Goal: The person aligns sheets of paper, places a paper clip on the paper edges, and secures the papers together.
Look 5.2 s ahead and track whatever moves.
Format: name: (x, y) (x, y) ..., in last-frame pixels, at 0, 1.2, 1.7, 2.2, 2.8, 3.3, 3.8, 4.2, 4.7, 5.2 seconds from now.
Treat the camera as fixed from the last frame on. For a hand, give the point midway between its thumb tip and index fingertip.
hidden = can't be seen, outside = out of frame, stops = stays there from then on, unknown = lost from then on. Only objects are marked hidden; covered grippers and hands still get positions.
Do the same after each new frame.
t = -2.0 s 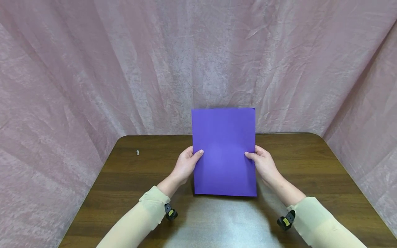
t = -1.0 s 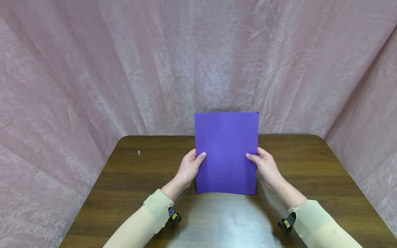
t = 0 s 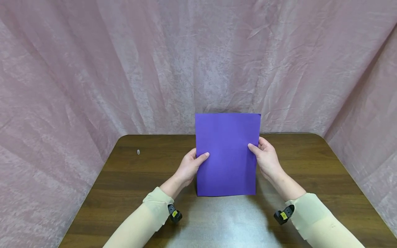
left hand: (207, 151) (207, 151) (205, 151) (206, 151) (206, 152) (201, 149) (178, 148) (161, 153) (144, 156) (140, 154)
right hand: (245, 142) (247, 119) (240, 152) (239, 158) (239, 159) (240, 160) (242, 160) stops

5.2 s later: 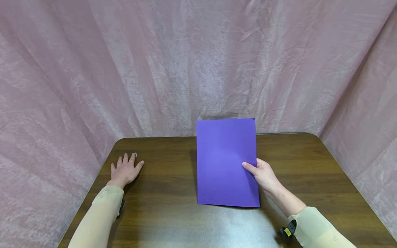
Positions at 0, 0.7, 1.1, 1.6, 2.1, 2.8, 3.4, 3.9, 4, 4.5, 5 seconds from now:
small paper clip: (135, 154) hidden hidden hidden hidden hidden hidden hidden hidden hidden (180, 167)
left hand: (137, 157) (139, 157) (140, 158) (143, 159) (151, 160) unknown

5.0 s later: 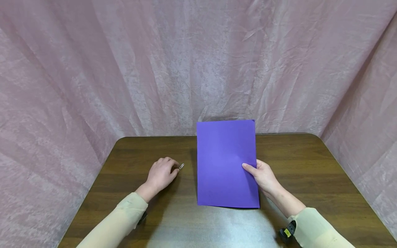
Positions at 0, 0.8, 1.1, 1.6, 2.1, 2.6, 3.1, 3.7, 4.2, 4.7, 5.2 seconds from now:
small paper clip: (181, 167) (182, 166) (182, 166) (182, 165) (181, 165) (182, 166) (182, 165) (181, 165) (181, 165) (178, 161) (175, 154)
left hand: (177, 168) (180, 165) (180, 165) (179, 165) (177, 165) (177, 165) (178, 165) (178, 166) (178, 166) (175, 162) (171, 155)

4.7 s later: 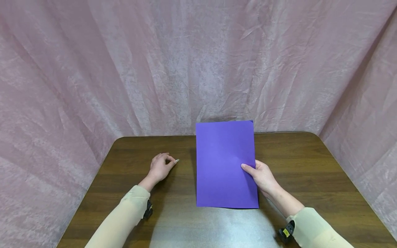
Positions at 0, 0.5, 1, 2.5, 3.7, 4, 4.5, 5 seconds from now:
small paper clip: (177, 161) (173, 154) (174, 155) (175, 148) (180, 134) (181, 132) (184, 131) (186, 130)
left hand: (174, 162) (170, 155) (171, 153) (171, 149) (177, 135) (178, 133) (180, 132) (183, 132)

